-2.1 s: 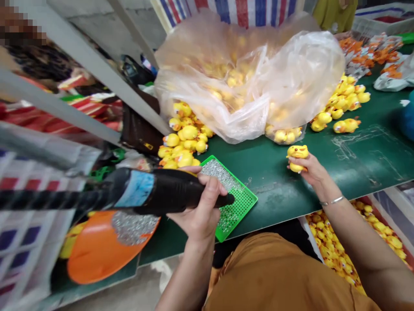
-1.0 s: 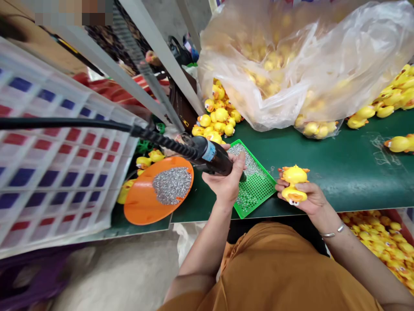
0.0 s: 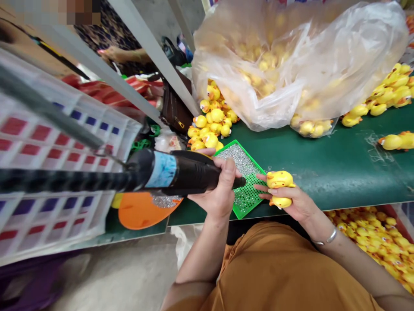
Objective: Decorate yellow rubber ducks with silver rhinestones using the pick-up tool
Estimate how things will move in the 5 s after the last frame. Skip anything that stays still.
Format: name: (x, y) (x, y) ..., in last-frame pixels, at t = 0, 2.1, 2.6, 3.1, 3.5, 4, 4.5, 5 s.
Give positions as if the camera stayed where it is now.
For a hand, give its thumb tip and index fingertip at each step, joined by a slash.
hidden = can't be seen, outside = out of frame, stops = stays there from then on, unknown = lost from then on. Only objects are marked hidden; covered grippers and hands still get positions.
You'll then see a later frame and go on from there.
black electric screwdriver: (181, 173) hidden (192, 220) (213, 209) (193, 165) (208, 160) (206, 159) (170, 184)
yellow toy duck: (280, 188) (281, 192) (285, 195) (287, 184) (288, 177) (285, 181) (279, 183) (280, 183)
left hand: (233, 158)/(215, 153) (265, 221)/(244, 179) unknown
right hand: (269, 192)/(265, 177) (268, 194)/(268, 193) (269, 195)/(263, 193) unknown

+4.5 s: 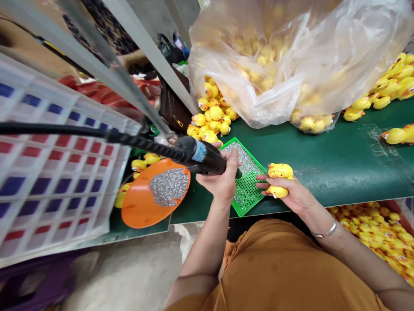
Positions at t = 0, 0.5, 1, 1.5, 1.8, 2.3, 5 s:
black electric screwdriver: (205, 156) (166, 182) (173, 181) (174, 181) (177, 184) (184, 186) (201, 160)
left hand: (237, 148)/(222, 147) (232, 163)/(209, 153) (234, 165)/(213, 154) (235, 166)/(215, 154) (238, 168)/(217, 156) (243, 167)/(223, 156) (258, 154)/(238, 140)
right hand: (266, 180)/(265, 168) (267, 181)/(266, 173) (267, 182)/(266, 177) (269, 181)/(263, 178) (269, 181)/(264, 178) (270, 181)/(264, 178) outside

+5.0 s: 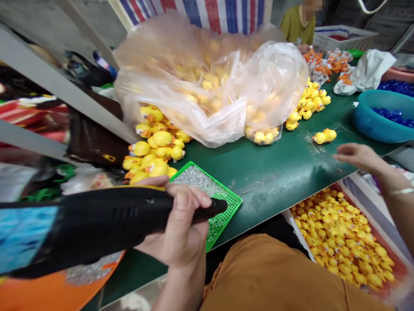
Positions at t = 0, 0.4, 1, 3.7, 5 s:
black electric screwdriver: (97, 226) (130, 210) (132, 221) outside hidden
yellow toy duck: (325, 136) (321, 135) (282, 155) (245, 203) (245, 202)
left hand: (187, 191)/(164, 180) (204, 183)/(177, 179) (203, 191)/(179, 185) (200, 232)/(186, 210) unknown
right hand: (336, 161)/(338, 153) (316, 131)/(319, 136) (279, 154)/(279, 152) (241, 201)/(240, 197) (235, 201)/(234, 199)

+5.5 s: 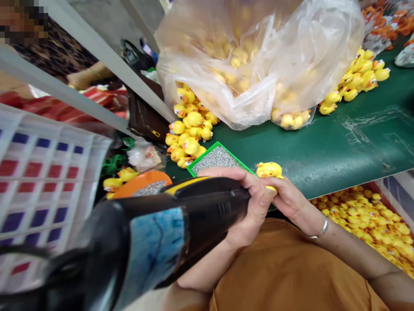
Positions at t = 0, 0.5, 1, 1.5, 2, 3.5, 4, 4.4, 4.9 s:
black electric screwdriver: hidden (174, 207) (199, 176) (203, 178) (205, 182) hidden (178, 209) hidden (202, 166)
yellow toy duck: (269, 177) (267, 175) (272, 177) (273, 178) (272, 181) (266, 191) (263, 188) (288, 182) hidden
right hand: (257, 182)/(260, 184) (255, 179)/(259, 177) (258, 180)/(264, 167) (260, 178)/(266, 166) (260, 181)/(264, 169) (251, 197)/(253, 182) (251, 193)/(253, 176) (281, 185)/(284, 170) (342, 132)/(350, 123)

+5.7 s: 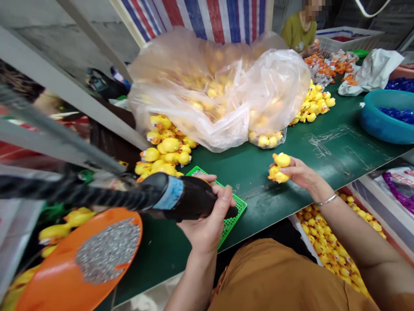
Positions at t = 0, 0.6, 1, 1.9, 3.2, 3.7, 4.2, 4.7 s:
black electric screwdriver: (184, 197) (208, 182) (162, 200) (174, 210) (148, 259) (163, 235) (172, 222) (178, 212)
yellow toy duck: (279, 168) (238, 179) (247, 177) (245, 207) (249, 199) (248, 200) (250, 193) (250, 198)
left hand: (232, 187)/(214, 179) (247, 185)/(229, 179) (212, 188)/(196, 187) (209, 197)/(194, 197) (231, 214)/(232, 213) unknown
right hand: (279, 171)/(274, 159) (248, 179)/(252, 157) (250, 177)/(248, 172) (238, 205)/(241, 200) (240, 202)/(240, 196) (238, 203)/(240, 201) (238, 193)/(242, 185) (240, 198)/(244, 188)

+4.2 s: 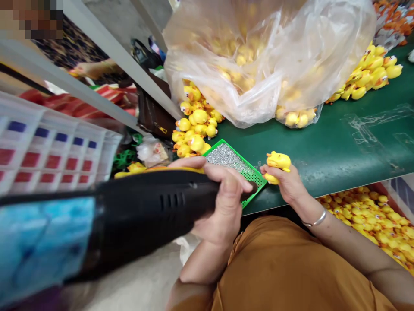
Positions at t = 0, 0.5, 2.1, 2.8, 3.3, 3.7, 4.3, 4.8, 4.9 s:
black electric screwdriver: (205, 178) (209, 173) (184, 165) (173, 161) (164, 158) (184, 152) (186, 156) (185, 159) (185, 161)
yellow toy duck: (276, 168) (278, 172) hidden (266, 172) hidden hidden hidden hidden hidden
yellow toy duck: (297, 118) (297, 118) (297, 118) (297, 118) (297, 118) (300, 119) (336, 133) (296, 161) (290, 166)

